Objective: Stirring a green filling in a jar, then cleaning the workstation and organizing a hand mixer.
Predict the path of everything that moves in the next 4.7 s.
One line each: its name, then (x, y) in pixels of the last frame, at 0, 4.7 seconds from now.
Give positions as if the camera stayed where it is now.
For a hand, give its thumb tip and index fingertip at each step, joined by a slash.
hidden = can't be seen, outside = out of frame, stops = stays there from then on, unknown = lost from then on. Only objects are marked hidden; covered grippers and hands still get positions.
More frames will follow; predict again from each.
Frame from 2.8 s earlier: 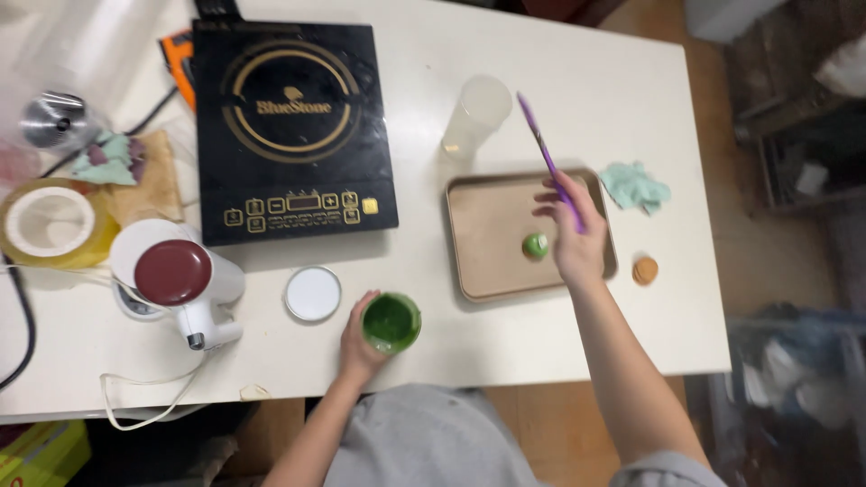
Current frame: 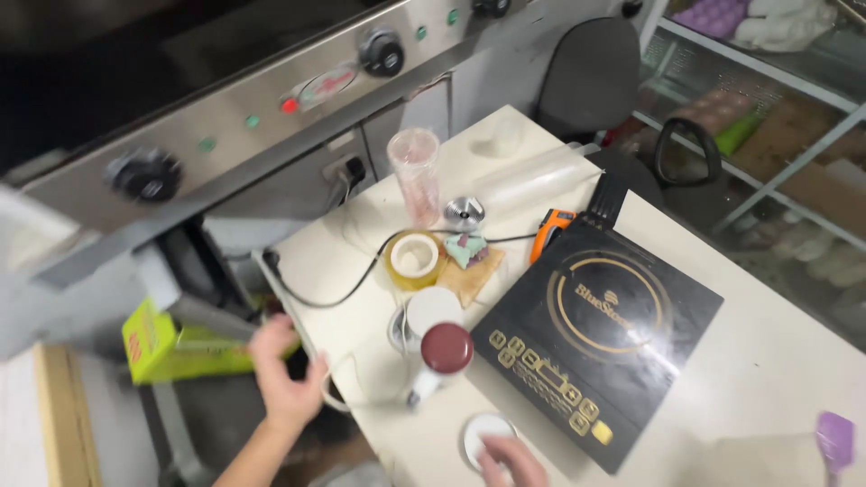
left hand: (313, 341)/(278, 323) outside

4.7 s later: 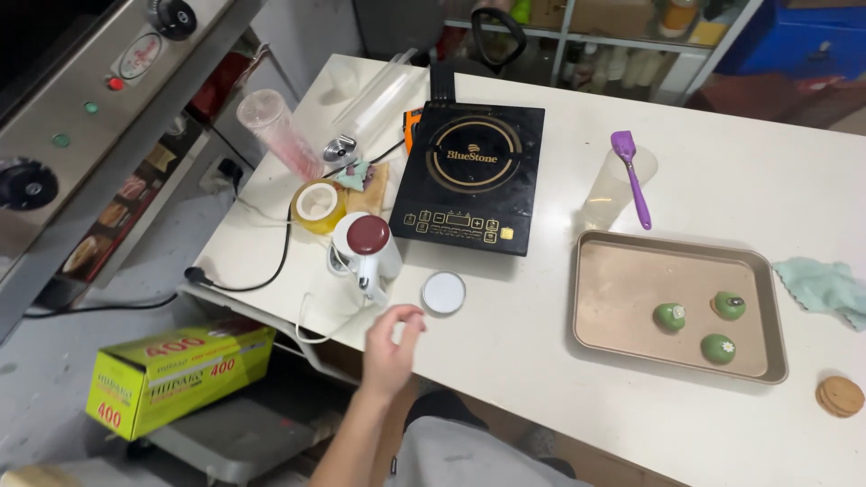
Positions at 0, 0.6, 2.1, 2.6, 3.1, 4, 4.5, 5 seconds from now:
white and maroon hand mixer: (368, 250) (370, 248) (388, 269) (432, 280) (474, 291) (654, 429) outside outside
left hand: (418, 316)/(421, 314) (375, 276)/(387, 284) (346, 257)/(349, 276) (263, 223)/(258, 229) (264, 228)/(274, 235) (515, 402)/(520, 387) outside/(554, 486) outside

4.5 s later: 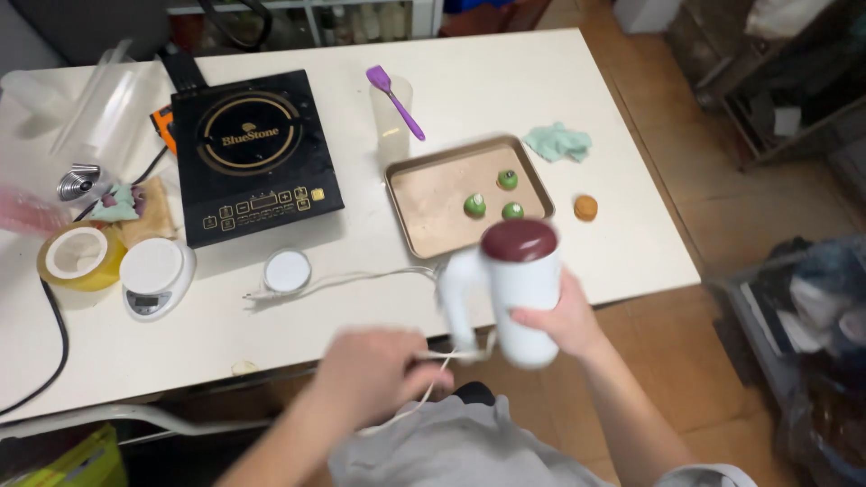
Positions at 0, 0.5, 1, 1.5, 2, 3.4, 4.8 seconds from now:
white and maroon hand mixer: (511, 291) (568, 388) (639, 355) (719, 429) (691, 384) (686, 384) (697, 322)
left hand: (455, 388)/(422, 361) (494, 419)/(498, 408) (530, 486)/(496, 469) (619, 268)/(612, 271) (668, 333)/(640, 333) (647, 332)/(625, 330) (647, 401)/(633, 409)
right hand: (517, 308)/(529, 259) (606, 414)/(560, 341) (659, 367)/(645, 335) (732, 482)/(692, 373) (710, 412)/(693, 345) (711, 427)/(675, 349) (705, 332)/(705, 297)

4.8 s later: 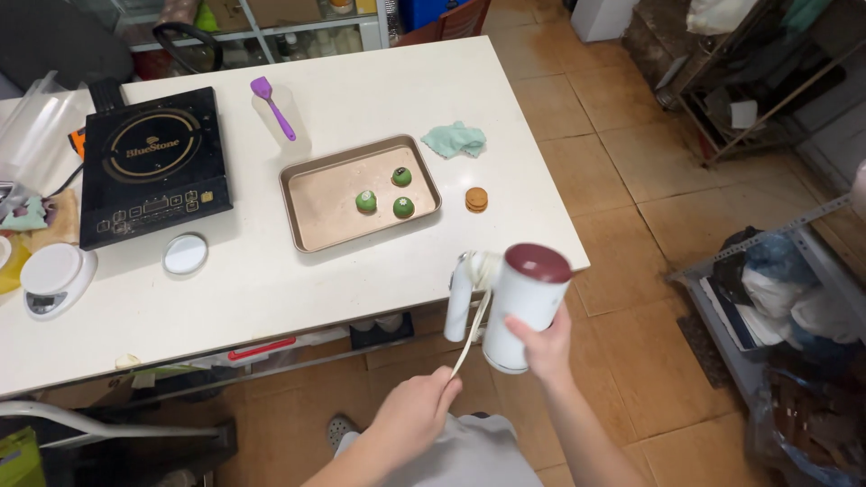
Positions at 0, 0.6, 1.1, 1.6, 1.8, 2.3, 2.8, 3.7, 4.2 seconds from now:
white and maroon hand mixer: (517, 307) (500, 338) (502, 331) (495, 327) (497, 327) (495, 320) (481, 324) (431, 311) (244, 384)
left hand: (457, 384)/(448, 394) (464, 342)/(476, 342) (446, 377)/(443, 361) (468, 415)/(469, 358) (457, 375)/(465, 358) (448, 332)/(438, 332) (447, 336)/(432, 340) (400, 343)/(400, 334) (223, 407)/(201, 398)
right hand: (517, 315)/(531, 283) (513, 361)/(491, 307) (508, 338)/(510, 309) (486, 338)/(502, 305) (488, 339)/(503, 306) (488, 329)/(503, 301) (471, 332)/(484, 301) (418, 333)/(442, 288) (236, 391)/(242, 354)

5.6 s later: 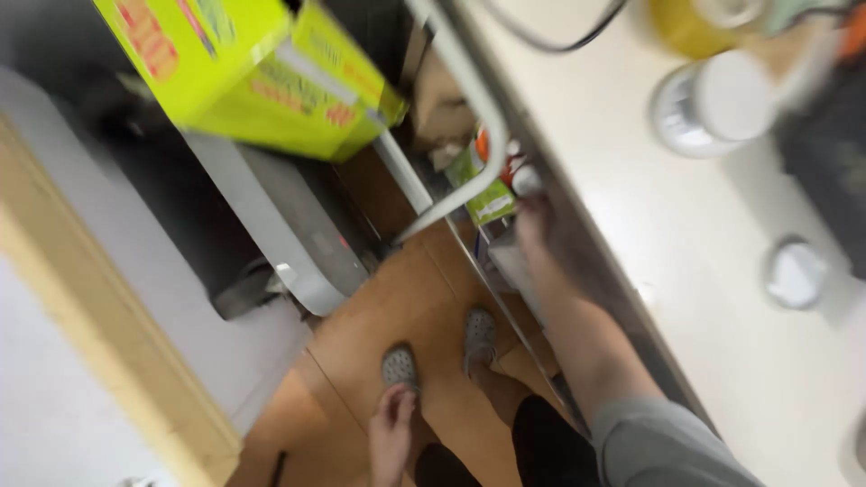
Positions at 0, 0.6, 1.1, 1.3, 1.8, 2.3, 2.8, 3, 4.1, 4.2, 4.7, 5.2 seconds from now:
white kitchen scale: (712, 104) (712, 104) (712, 104) (712, 104) (659, 127) (597, 102) (597, 102) (597, 102) hidden hidden hidden hidden
browned folded parchment paper: (785, 47) (785, 47) (785, 47) (785, 47) (785, 47) (785, 32) (786, 31) (794, 71) outside outside outside outside
white parchment paper: hidden hidden hidden hidden (718, 95) (718, 95) (758, 71) (786, 33) outside outside outside outside
left hand: (408, 397)/(406, 387) (655, 477)/outside outside (686, 345)/(677, 293) (654, 166)/(681, 111) (710, 119)/(745, 67) (729, 83)/(726, 78) (770, 41)/(766, 31) outside outside outside outside
right hand: (520, 201)/(519, 197) outside outside outside (700, 383)/(693, 384) (753, 304)/(743, 307) (766, 320)/(754, 321) (773, 312)/(759, 313) outside outside outside outside

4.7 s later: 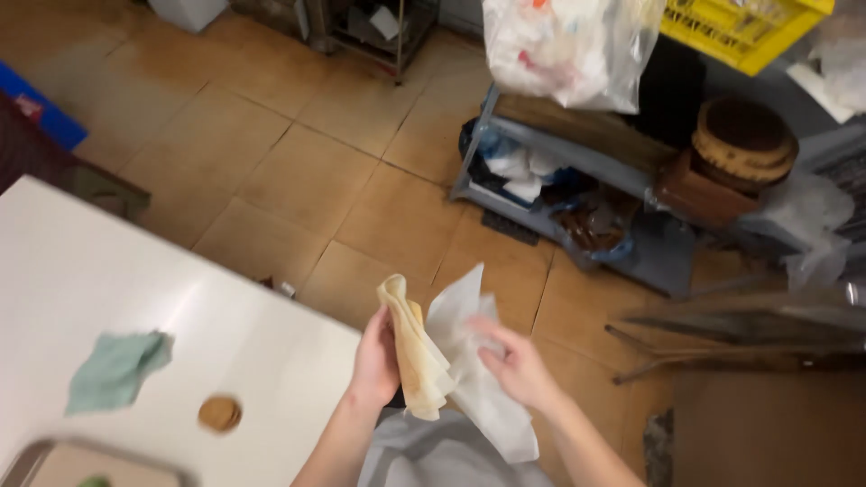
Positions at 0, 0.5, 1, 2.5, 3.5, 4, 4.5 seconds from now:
browned folded parchment paper: (414, 352) (438, 101) outside outside outside hidden hidden
white parchment paper: (476, 358) (473, 187) (420, 22) outside hidden hidden hidden
left hand: (382, 307)/(405, 296) (451, 139)/(425, 119) (300, 16)/(305, 18) outside unknown
right hand: (482, 352)/(470, 324) (451, 162)/(445, 158) outside outside outside outside outside

